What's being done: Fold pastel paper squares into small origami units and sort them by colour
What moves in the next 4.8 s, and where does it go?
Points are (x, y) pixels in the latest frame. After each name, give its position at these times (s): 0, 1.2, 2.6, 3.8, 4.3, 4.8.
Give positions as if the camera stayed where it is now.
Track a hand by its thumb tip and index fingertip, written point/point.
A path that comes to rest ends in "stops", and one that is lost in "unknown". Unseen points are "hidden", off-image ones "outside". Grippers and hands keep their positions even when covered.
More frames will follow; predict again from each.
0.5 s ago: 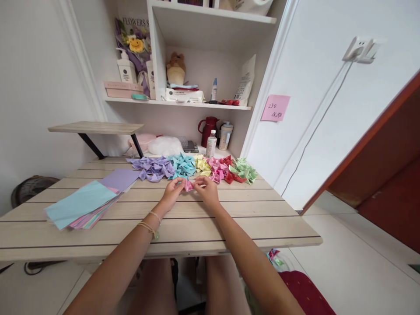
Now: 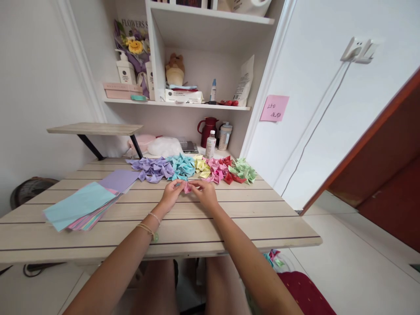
pink folded origami unit: (187, 187) (187, 192) (185, 189) (188, 189) (209, 180) (208, 181)
right hand: (190, 187)/(187, 185) (189, 192)/(190, 190) (189, 189)/(189, 188) (193, 186)/(191, 188) (215, 180)/(221, 172) (126, 199)/(112, 192)

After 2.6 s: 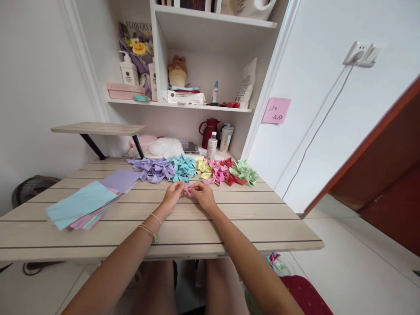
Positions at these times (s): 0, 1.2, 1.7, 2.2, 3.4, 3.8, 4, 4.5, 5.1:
pink folded origami unit: (186, 190) (188, 190) (210, 181) stops
light blue paper square: (80, 204) (80, 204) (80, 204) (80, 204) (179, 187) (184, 189) (189, 184) (186, 179) (184, 181)
right hand: (190, 189)/(190, 189) (194, 187)/(192, 189) (216, 181)/(222, 173) (128, 199)/(114, 192) (198, 184)/(196, 182) (200, 185)/(199, 180) (196, 189)/(196, 177) (196, 185)/(195, 189) (193, 187)/(190, 178)

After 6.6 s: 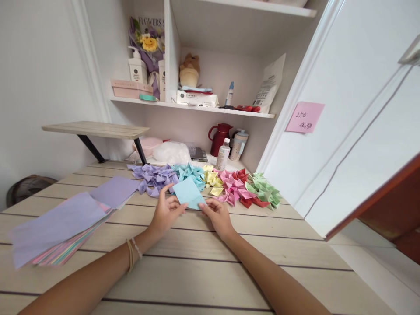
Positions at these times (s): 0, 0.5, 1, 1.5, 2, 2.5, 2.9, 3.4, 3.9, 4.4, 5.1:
light blue paper square: (188, 193) (191, 203) (192, 197) (191, 201) (194, 209) (196, 211) (197, 215) (194, 220) (197, 214) (196, 209) (195, 213)
left hand: (188, 205)/(175, 186) (187, 205)/(189, 201) (191, 214)/(190, 200) (191, 210)/(185, 193) (190, 209)/(189, 207) (188, 208)/(188, 206) (189, 207)/(189, 208) (189, 208)/(190, 205) (190, 208)/(190, 204) (188, 205)/(188, 204) (193, 212)/(193, 206)
right hand: (201, 205)/(200, 206) (199, 212)/(198, 200) (201, 206)/(201, 207) (202, 205)/(199, 200) (199, 211)/(200, 208) (201, 207)/(198, 207) (198, 218)/(192, 207) (199, 217)/(196, 208) (200, 211)/(200, 211) (206, 201)/(202, 196) (202, 209)/(198, 206)

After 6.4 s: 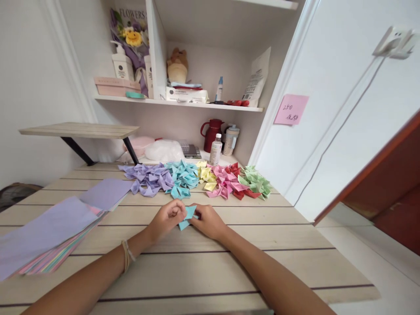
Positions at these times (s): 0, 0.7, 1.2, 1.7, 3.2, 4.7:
left hand: (188, 212)/(185, 216) (183, 205)/(184, 198) (185, 210)/(184, 206) (187, 211)/(185, 207) (188, 213)/(191, 210) (190, 214)/(192, 215)
right hand: (190, 218)/(190, 220) (194, 206)/(192, 204) (196, 205)/(191, 209) (191, 209)/(189, 205) (191, 214)/(188, 207) (193, 217)/(182, 213)

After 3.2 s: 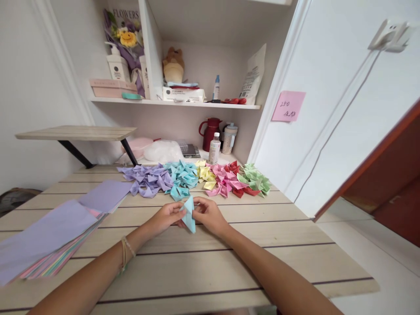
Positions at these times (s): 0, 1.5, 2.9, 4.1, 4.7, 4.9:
light blue paper square: (189, 215) (190, 221) (187, 227) (192, 214) (186, 221) (186, 220)
right hand: (190, 214)/(187, 207) (192, 216)/(181, 213) (191, 218)/(179, 214) (197, 208)/(192, 207) (191, 211)/(189, 216) (191, 212)/(187, 216)

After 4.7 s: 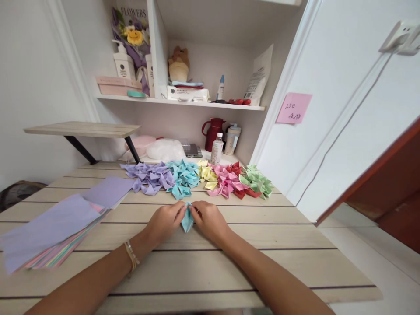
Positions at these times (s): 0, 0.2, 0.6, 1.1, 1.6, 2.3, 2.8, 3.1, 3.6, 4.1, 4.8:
light blue paper square: (187, 219) (187, 218) (189, 208) (186, 206) (187, 206) (184, 203) (190, 208) (189, 210) (186, 214) (186, 213) (184, 210)
left hand: (186, 210)/(187, 213) (186, 210)/(187, 210) (186, 207)/(188, 200) (184, 207)/(184, 203) (183, 203)/(184, 201) (186, 207)/(187, 202) (188, 212)/(190, 204) (188, 208)/(187, 199) (188, 216)/(187, 202) (188, 210)/(187, 212) (184, 201)/(184, 205)
right hand: (192, 209)/(190, 214) (192, 210)/(189, 214) (198, 207)/(194, 202) (192, 209)/(192, 205) (193, 204)/(192, 200) (191, 209)/(187, 208) (197, 208)/(189, 202) (197, 208)/(192, 206) (187, 216)/(184, 210) (193, 211)/(189, 210) (190, 211)/(188, 212)

